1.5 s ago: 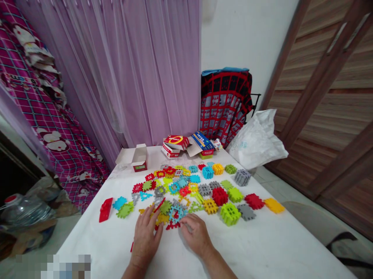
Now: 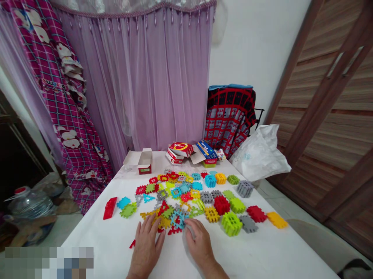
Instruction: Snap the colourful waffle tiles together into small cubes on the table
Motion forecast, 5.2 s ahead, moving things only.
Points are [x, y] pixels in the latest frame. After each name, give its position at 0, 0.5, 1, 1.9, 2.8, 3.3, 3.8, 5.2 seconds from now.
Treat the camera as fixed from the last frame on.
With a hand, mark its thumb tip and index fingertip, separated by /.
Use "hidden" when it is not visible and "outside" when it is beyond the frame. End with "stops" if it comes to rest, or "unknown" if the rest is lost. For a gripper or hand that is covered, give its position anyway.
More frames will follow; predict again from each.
pile of colourful flat waffle tiles: [166, 204] [162, 204] [160, 202] [160, 207] stops
left hand: [160, 231]/[161, 219] [149, 206]/[150, 202] [146, 205]/[149, 205] [145, 204]/[148, 204] [144, 204]/[147, 203] [144, 204]/[147, 203] [147, 204]/[148, 206] [215, 223]/[210, 208]
right hand: [190, 229]/[184, 221] [182, 183]/[180, 176] [172, 178]/[176, 176] [166, 188]/[170, 185] [177, 212]/[180, 202] [179, 213]/[180, 204] [193, 227]/[190, 232] [244, 209]/[239, 217]

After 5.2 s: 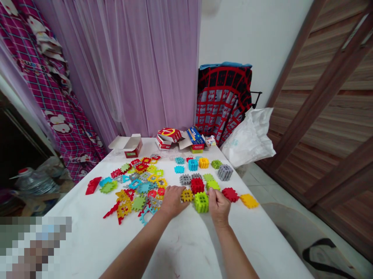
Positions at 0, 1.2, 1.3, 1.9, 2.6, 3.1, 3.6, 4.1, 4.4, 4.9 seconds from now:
left hand: [187, 202]/[186, 189] [182, 201]/[181, 188] [177, 203]/[176, 194] [149, 200]/[152, 194] [144, 198]/[147, 192] stops
right hand: [211, 189]/[207, 196] [210, 190]/[207, 198] [209, 190]/[206, 198] [190, 179]/[185, 170] [188, 184]/[181, 175] [187, 185]/[180, 175] [187, 186]/[180, 175] [182, 171]/[179, 167] stops

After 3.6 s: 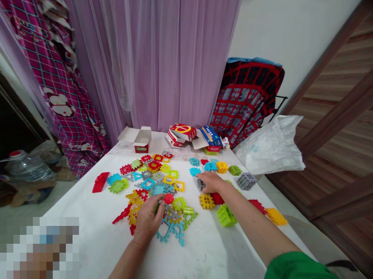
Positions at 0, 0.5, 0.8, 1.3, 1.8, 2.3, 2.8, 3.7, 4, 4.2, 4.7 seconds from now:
right hand: [205, 192]/[195, 178] [199, 175]/[195, 169] [197, 178]/[194, 170] [198, 177]/[192, 169] [199, 178]/[193, 170] [200, 179]/[191, 170] [199, 179]/[191, 170] [207, 156]/[203, 154] [204, 160]/[198, 155] [197, 165]/[189, 156] [197, 168]/[190, 161]

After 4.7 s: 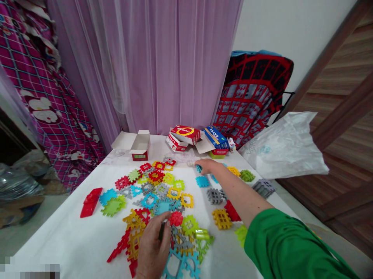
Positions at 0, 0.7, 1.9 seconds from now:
left hand: [167, 225]/[169, 215] [167, 224]/[168, 214] [159, 208]/[159, 200]

